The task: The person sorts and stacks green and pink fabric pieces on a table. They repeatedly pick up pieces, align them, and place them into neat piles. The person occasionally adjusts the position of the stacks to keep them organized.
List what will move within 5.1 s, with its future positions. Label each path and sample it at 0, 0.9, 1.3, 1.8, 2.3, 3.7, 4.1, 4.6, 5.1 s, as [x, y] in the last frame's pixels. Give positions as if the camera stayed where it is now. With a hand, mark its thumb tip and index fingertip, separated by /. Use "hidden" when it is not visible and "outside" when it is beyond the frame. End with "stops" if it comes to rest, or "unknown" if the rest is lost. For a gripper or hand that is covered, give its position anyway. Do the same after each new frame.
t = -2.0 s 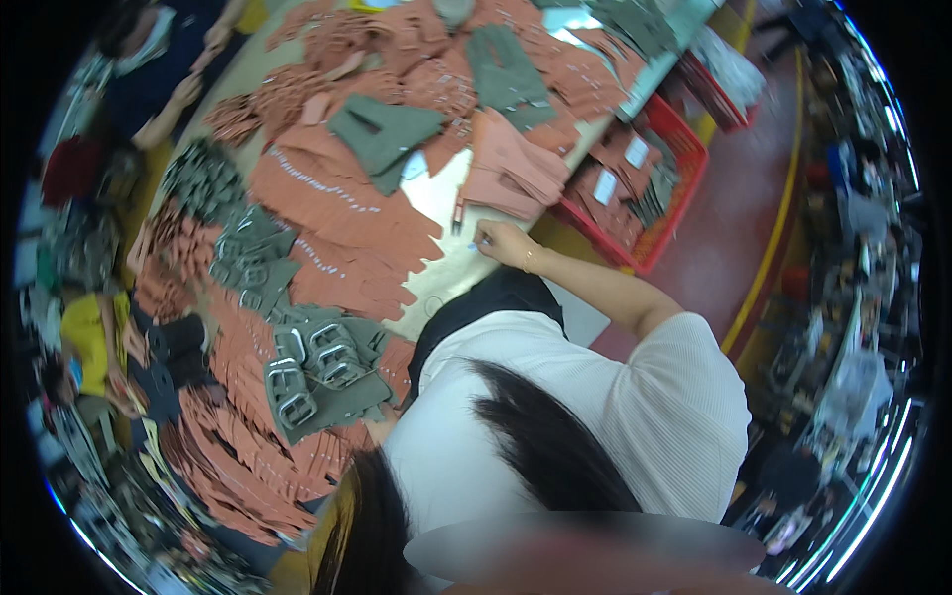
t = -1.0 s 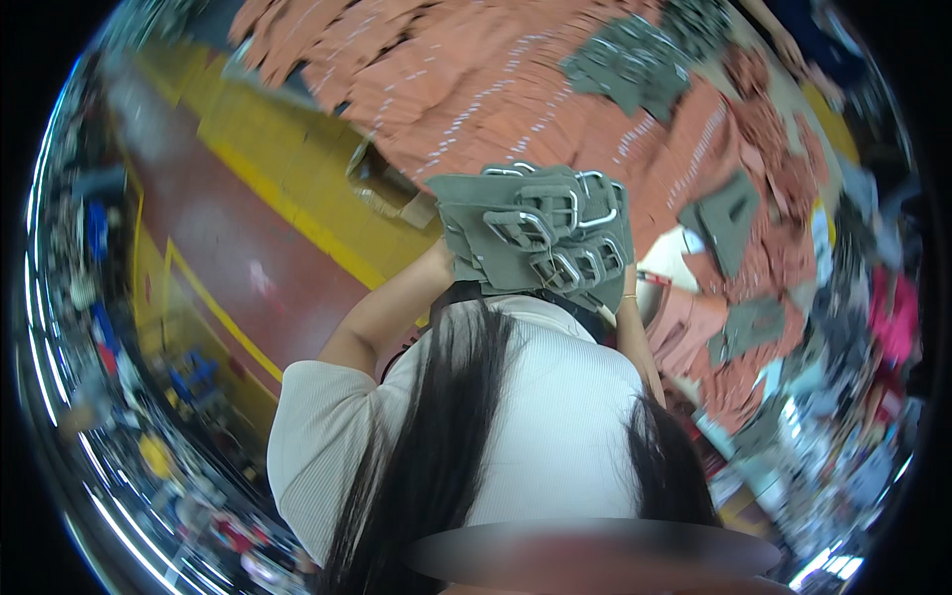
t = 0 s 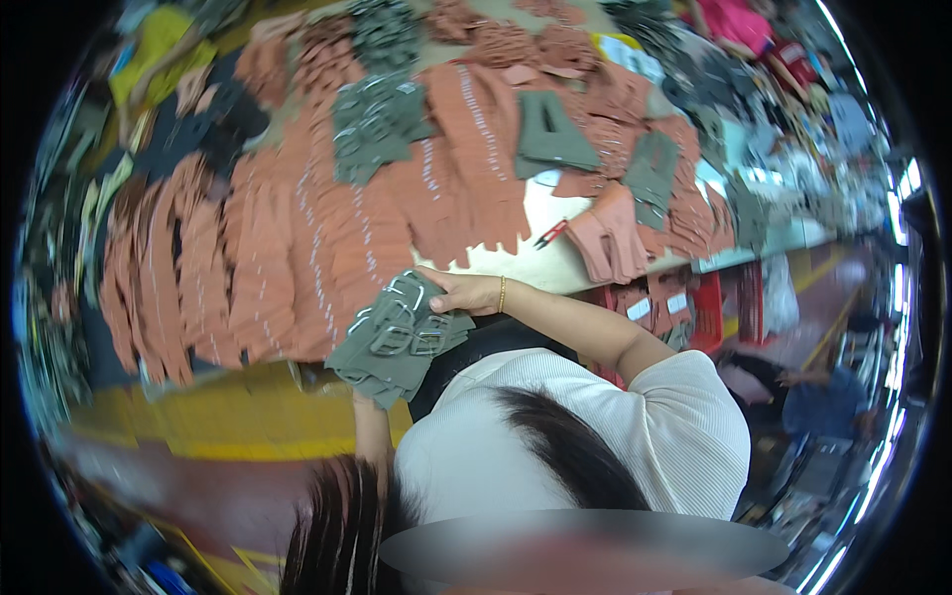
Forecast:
stack of green pieces with buckles: [396, 338] [449, 277] [451, 276] [451, 268] [465, 270] [460, 258] [458, 252] [462, 265] [453, 267]
red thread snips: [550, 235] [550, 235] [550, 235] [550, 235] [550, 235] [499, 267] [515, 247] [532, 225] [542, 234]
left hand: [369, 326]/[388, 303] [414, 280]/[423, 285] [425, 293]/[413, 279] [421, 274]/[402, 242] [452, 238]/[438, 228] [448, 241]/[412, 225] [452, 254]/[409, 242] [447, 261]/[405, 253] [441, 246]/[414, 232]
right hand: [428, 304]/[398, 276] [473, 245]/[474, 252] [477, 247]/[483, 248] [477, 249]/[470, 217] [498, 241]/[484, 229] [490, 279]/[504, 267] [484, 277]/[499, 268] [533, 228]/[541, 219] [475, 267]/[477, 241]

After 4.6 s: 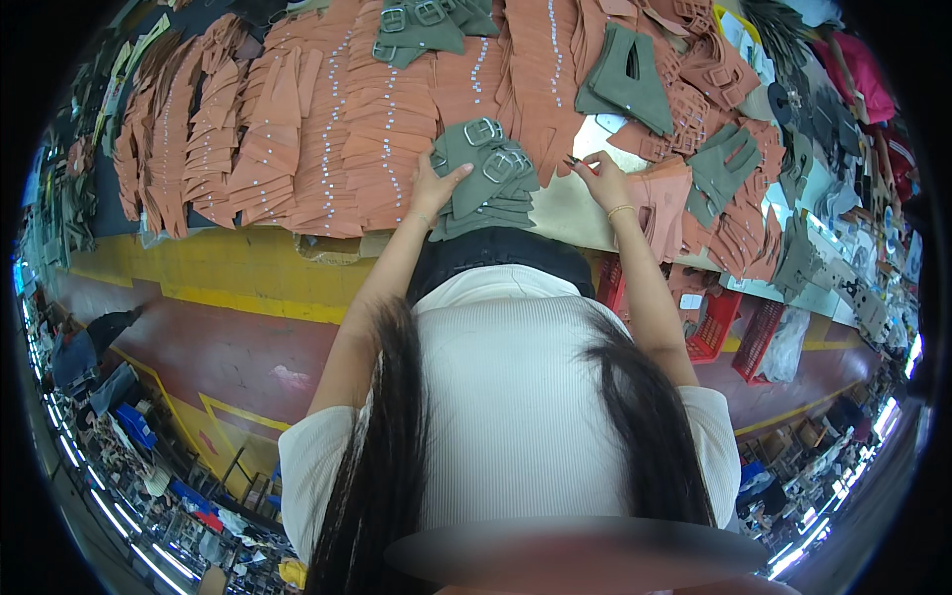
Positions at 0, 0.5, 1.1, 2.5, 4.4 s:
left hand: [471, 170]/[430, 147] [469, 153]/[445, 129] [456, 133]/[443, 140] [466, 134]/[448, 136] [433, 136]/[417, 118]
right hand: [575, 167]/[587, 161] [497, 186]/[508, 160] [505, 127]/[509, 113] [505, 140]/[523, 125] [629, 109]/[635, 106]

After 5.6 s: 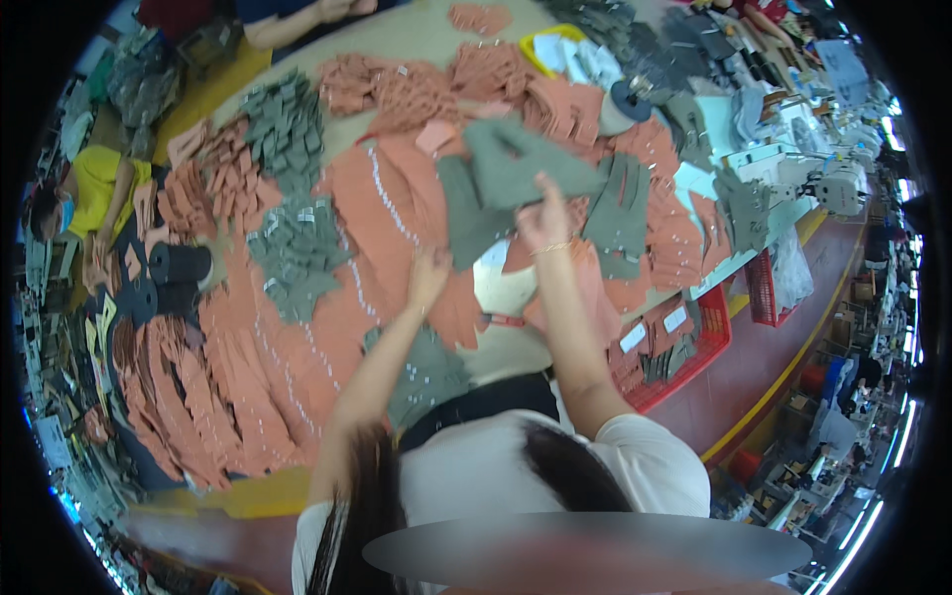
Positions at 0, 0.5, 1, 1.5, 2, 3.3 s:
stack of green slotted pieces: [524, 164] [626, 204] [624, 207] [622, 215] [613, 208] [519, 185]
stack of green slotted pieces: [473, 216] [481, 208] [488, 208] [490, 210] [507, 196] [399, 224]
left hand: [446, 257]/[442, 247] [469, 206]/[453, 205] [488, 212]/[449, 210] [491, 218]/[459, 208] [498, 230]/[486, 197] [380, 206]/[361, 182]
right hand: [539, 175]/[539, 163] [641, 229]/[638, 210] [640, 235]/[635, 216] [643, 238]/[640, 221] [640, 231]/[634, 211] [533, 206]/[527, 199]

